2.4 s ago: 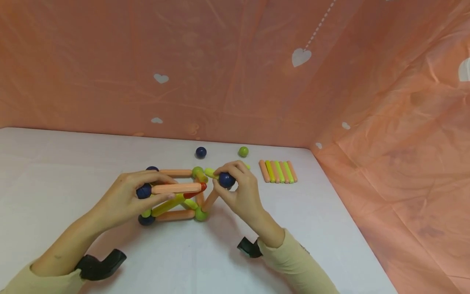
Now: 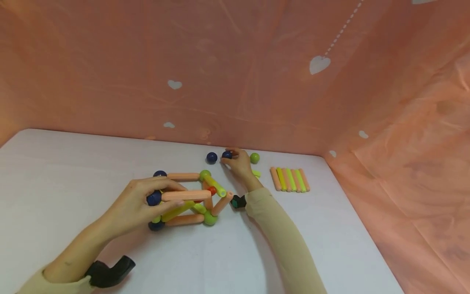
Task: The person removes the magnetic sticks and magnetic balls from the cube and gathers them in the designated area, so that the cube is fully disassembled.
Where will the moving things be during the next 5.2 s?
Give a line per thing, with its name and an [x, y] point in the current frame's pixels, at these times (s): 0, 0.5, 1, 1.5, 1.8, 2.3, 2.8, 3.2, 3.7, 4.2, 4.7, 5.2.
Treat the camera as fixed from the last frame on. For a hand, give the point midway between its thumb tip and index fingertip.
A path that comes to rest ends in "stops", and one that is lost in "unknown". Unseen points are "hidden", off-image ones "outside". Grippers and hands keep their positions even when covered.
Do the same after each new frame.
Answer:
long peach magnetic stick: [222, 204] [222, 204] [222, 204] [222, 204] [222, 204] [241, 197] [261, 181] [276, 177] [294, 173] [307, 173] [310, 177] [308, 177]
right hand: [221, 155] [226, 158] [223, 204] [210, 214] [211, 216] [227, 205] [258, 183] [274, 180] [293, 176] [305, 175] [310, 179] [306, 176]

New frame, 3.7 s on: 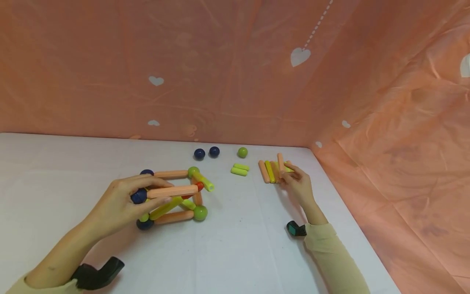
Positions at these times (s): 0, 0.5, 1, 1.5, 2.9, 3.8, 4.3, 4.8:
long peach magnetic stick: [281, 166] [293, 165] [297, 169] stops
short lime magnetic stick: [207, 185] [207, 185] [207, 185] [207, 185] [207, 185] [231, 172] [238, 177] [238, 174]
right hand: [280, 169] [293, 168] [297, 171] [293, 168] [212, 186] [228, 171] [236, 177] [232, 173]

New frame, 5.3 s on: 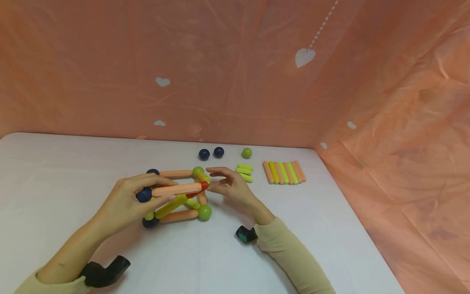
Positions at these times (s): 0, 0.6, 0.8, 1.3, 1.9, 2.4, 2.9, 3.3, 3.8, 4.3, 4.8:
long yellow magnetic stick: [204, 177] [212, 164] [212, 164] [212, 161] [231, 160] [274, 161] [296, 161] [308, 165] [306, 169] stops
left hand: [172, 193] [173, 193] [173, 193] [172, 193] [173, 193] [175, 194] [174, 194] [173, 193] [169, 193] [165, 193] [159, 190]
right hand: [205, 179] [205, 165] [199, 169] [199, 168] [221, 167] [266, 165] [293, 163] [307, 167] [305, 172] [281, 165] [240, 170]

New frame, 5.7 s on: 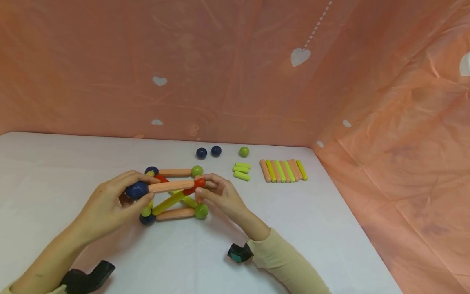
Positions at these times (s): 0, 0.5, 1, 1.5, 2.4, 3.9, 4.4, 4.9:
short red magnetic stick: [195, 187] [207, 184] [238, 180] [243, 180] stops
long peach magnetic stick: [172, 186] [176, 186] [176, 186] [175, 187] [175, 186] [219, 178] [262, 182] [273, 194]
dark blue magnetic ball: [137, 191] [142, 189] [142, 189] [143, 189] [143, 189] [147, 189] stops
right hand: [193, 187] [202, 180] [234, 181] [241, 181] [206, 177] [227, 180] [266, 187] [275, 200]

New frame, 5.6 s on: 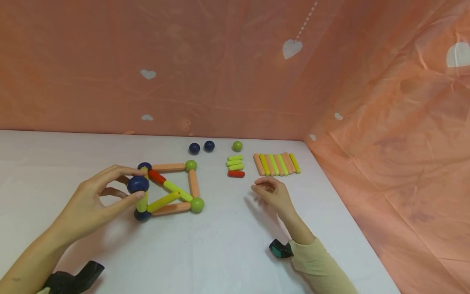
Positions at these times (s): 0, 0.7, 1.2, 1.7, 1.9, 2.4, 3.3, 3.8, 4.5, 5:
long yellow magnetic stick: [164, 202] [164, 202] [164, 202] [162, 201] [161, 196] [198, 185] [262, 179] [271, 185] [271, 188] [271, 191]
right hand: [252, 185] [189, 190] [157, 202] [144, 209] [146, 207] [185, 192] [256, 177] [267, 184] [257, 182] [204, 194]

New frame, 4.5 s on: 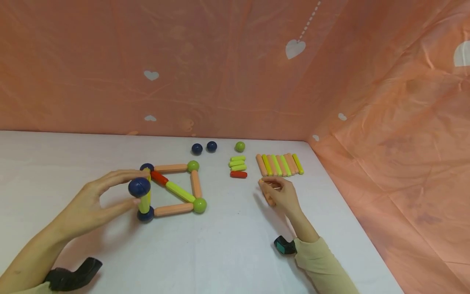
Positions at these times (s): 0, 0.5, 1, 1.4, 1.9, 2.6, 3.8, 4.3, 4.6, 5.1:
dark blue magnetic ball: [140, 187] [140, 187] [140, 187] [149, 198] [184, 195] [194, 191] [212, 184] [228, 156] [228, 149] [226, 145]
magnetic stick-and-ball cube frame: [172, 189] [171, 189] [171, 189] [168, 189] [164, 191] [161, 194] [159, 194] stops
left hand: [139, 189] [140, 189] [139, 189] [143, 200] [164, 202] stops
right hand: [259, 182] [206, 194] [194, 201] [194, 188] [189, 171] [191, 164] [190, 187] [216, 152] [221, 146] [219, 144]

